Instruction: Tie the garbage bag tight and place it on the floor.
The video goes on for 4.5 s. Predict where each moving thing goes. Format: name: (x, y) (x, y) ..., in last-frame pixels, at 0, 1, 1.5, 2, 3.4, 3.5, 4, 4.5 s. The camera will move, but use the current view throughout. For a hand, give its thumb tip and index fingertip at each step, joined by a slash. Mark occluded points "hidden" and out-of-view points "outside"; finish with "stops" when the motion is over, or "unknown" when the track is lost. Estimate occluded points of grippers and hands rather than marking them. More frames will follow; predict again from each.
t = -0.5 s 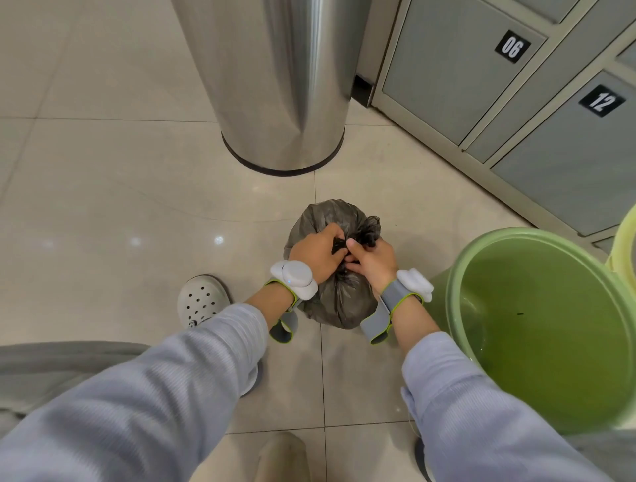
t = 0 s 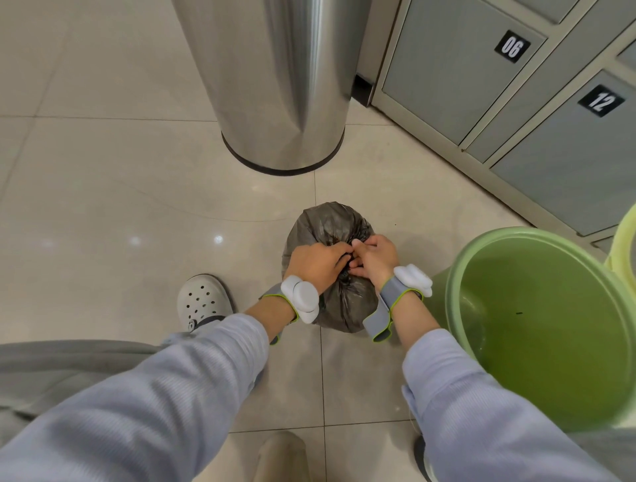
dark gray garbage bag: (332, 266) (330, 277) (331, 280) (333, 278) (323, 269) (322, 268) (322, 271) (332, 272)
left hand: (349, 251)/(350, 242) (342, 262)/(330, 262) (343, 262)/(336, 266) (343, 264)/(351, 259) (298, 246)/(297, 254) (304, 249)/(303, 258) (309, 255)/(307, 259) (314, 248)/(311, 240)
right hand: (354, 241)/(362, 245) (354, 262)/(348, 256) (350, 261)/(349, 256) (358, 256)/(356, 261) (386, 263)/(379, 267) (374, 255)/(370, 259) (367, 263)/(366, 266) (352, 270)/(363, 244)

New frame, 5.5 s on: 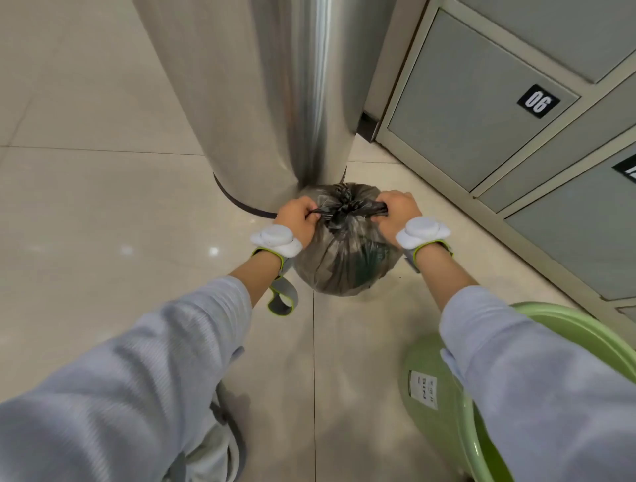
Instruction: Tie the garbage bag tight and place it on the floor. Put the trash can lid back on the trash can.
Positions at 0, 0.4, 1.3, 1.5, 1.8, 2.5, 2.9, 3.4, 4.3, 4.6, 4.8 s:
dark gray garbage bag: (345, 238) (383, 212) (394, 195) (398, 186) (403, 189) stops
yellow-green ring-shaped trash can lid: outside outside outside outside outside outside outside outside outside outside (583, 318)
left hand: (313, 214)/(312, 214) (365, 166)/(366, 168) (407, 174)/(393, 146) (447, 204)/(436, 164) (592, 333)/(623, 242) unknown
right hand: (377, 215)/(375, 210) (422, 173)/(420, 172) (448, 170)/(462, 151) (491, 195)/(504, 177) outside unknown

